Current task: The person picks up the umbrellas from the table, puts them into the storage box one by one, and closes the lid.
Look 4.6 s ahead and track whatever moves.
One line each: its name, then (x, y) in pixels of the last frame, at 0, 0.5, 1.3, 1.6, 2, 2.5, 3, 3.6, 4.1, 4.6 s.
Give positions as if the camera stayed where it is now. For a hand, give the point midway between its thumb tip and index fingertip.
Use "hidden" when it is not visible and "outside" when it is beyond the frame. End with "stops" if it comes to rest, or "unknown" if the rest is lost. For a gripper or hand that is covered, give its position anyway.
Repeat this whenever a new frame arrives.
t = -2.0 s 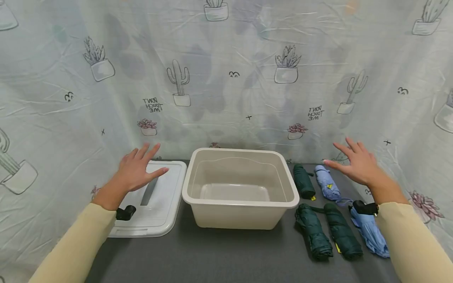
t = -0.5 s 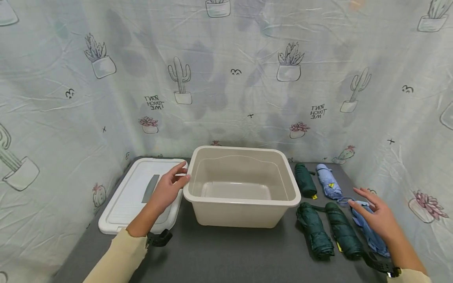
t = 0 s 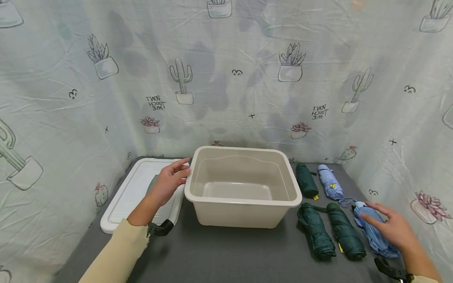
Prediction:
light blue folded umbrella: (374, 230) (374, 230) (374, 230) (376, 230) (375, 231) (375, 230) (375, 225) (368, 213) (357, 204) (341, 192)
right hand: (365, 209) (367, 216) (363, 220) (362, 220) (362, 221) (363, 222) (364, 216) (358, 204) (347, 195) (333, 182)

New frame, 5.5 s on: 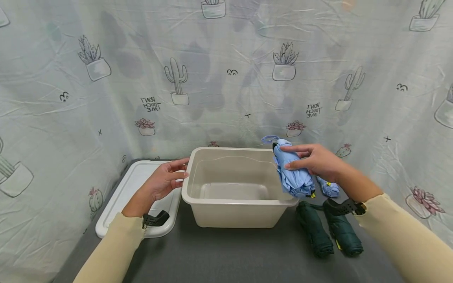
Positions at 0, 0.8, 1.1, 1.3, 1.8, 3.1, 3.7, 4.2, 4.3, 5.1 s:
light blue folded umbrella: (293, 168) (255, 165) (243, 169) (237, 171) (225, 177) (207, 191) stops
right hand: (283, 158) (245, 155) (233, 159) (227, 163) (215, 171) (207, 187) (221, 164) (247, 153) (253, 153) (292, 158)

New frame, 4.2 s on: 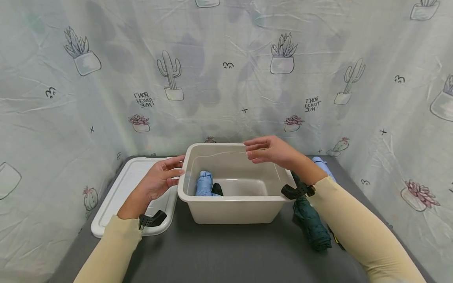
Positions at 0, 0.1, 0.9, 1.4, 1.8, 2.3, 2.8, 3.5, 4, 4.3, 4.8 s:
dark green folded umbrella with yellow tag: (336, 238) (336, 238) (336, 238) (336, 238) (336, 238) (336, 238) (336, 238) (340, 223) stops
right hand: (245, 150) (251, 149) (291, 154) (314, 174) (324, 191) (329, 205) (330, 215) (332, 218) stops

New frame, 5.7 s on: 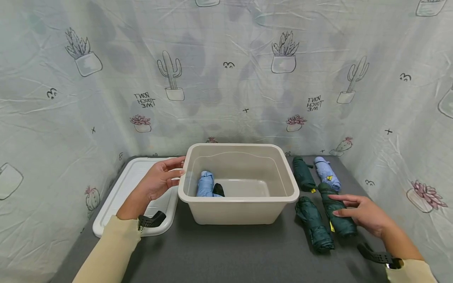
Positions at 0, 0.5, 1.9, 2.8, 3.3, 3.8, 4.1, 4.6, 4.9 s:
dark green folded umbrella with yellow tag: (337, 210) (331, 194) (273, 171) (228, 178) (223, 188) stops
right hand: (330, 206) (325, 188) (266, 163) (220, 173) (214, 183) (218, 183) (217, 178) (229, 164) (238, 160)

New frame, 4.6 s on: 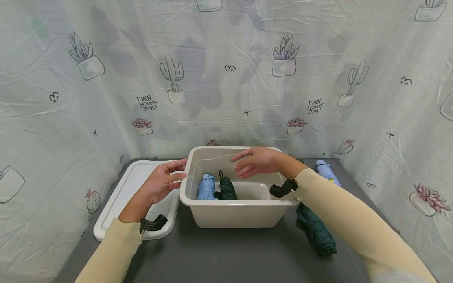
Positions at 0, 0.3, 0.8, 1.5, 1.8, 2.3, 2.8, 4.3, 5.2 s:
right hand: (232, 165) (241, 160) (256, 157) (279, 164) (290, 168) (304, 179) (309, 195) (307, 219) (307, 220)

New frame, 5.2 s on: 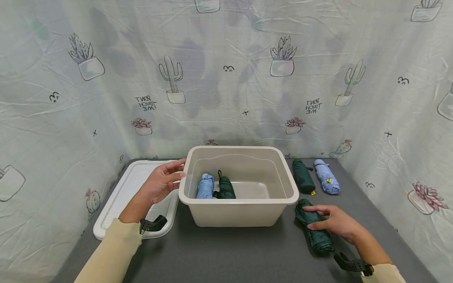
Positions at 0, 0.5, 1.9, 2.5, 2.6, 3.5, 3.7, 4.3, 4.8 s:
dark green folded umbrella: (314, 226) (314, 227) (318, 192) (306, 169) (303, 167) (263, 160) (255, 162) (240, 177) (239, 185)
right hand: (305, 219) (306, 220) (312, 180) (301, 159) (297, 157) (257, 151) (248, 153) (231, 167) (228, 177)

